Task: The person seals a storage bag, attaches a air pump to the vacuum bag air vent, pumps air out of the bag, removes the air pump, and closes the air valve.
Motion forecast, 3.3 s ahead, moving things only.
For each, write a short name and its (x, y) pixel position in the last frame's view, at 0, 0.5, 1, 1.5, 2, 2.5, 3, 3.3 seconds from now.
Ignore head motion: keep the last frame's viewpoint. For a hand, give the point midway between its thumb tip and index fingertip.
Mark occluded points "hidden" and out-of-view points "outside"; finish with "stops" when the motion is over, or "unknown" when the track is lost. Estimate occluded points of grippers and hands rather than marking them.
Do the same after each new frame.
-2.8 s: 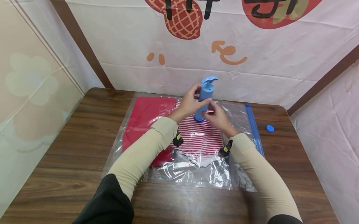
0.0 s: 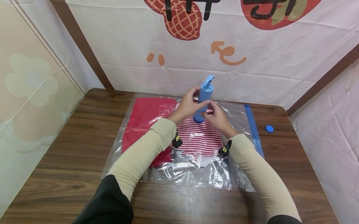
right hand: (195, 106) (195, 107) (206, 100) (199, 82) (197, 85) (195, 86) (201, 67) (205, 47)

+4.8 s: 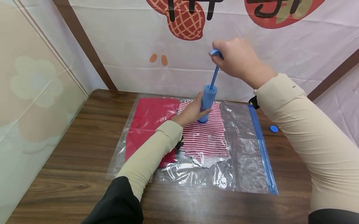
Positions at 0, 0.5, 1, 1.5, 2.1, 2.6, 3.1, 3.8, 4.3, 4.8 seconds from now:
right hand: (208, 55) (204, 75) (202, 85) (201, 85) (205, 68) (212, 33) (212, 34) (205, 68) (202, 83) (203, 84)

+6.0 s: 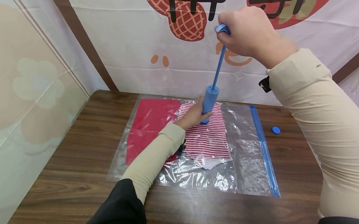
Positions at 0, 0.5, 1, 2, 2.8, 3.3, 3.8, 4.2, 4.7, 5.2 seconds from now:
right hand: (216, 31) (210, 46) (205, 79) (208, 72) (215, 32) (209, 50) (204, 81) (204, 85) (207, 75) (220, 35)

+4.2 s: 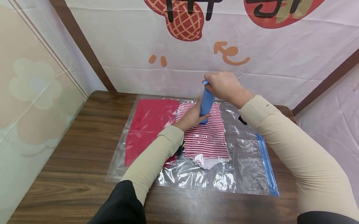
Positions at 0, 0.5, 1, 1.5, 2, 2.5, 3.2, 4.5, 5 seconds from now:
right hand: (201, 85) (205, 75) (217, 34) (216, 32) (207, 63) (202, 84) (202, 85) (214, 31) (207, 57)

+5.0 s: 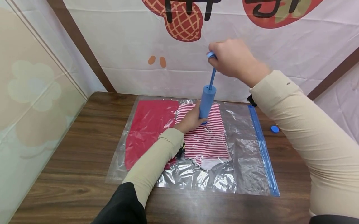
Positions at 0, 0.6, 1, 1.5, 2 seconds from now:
right hand: (206, 58) (201, 85) (201, 85) (206, 62) (215, 32)

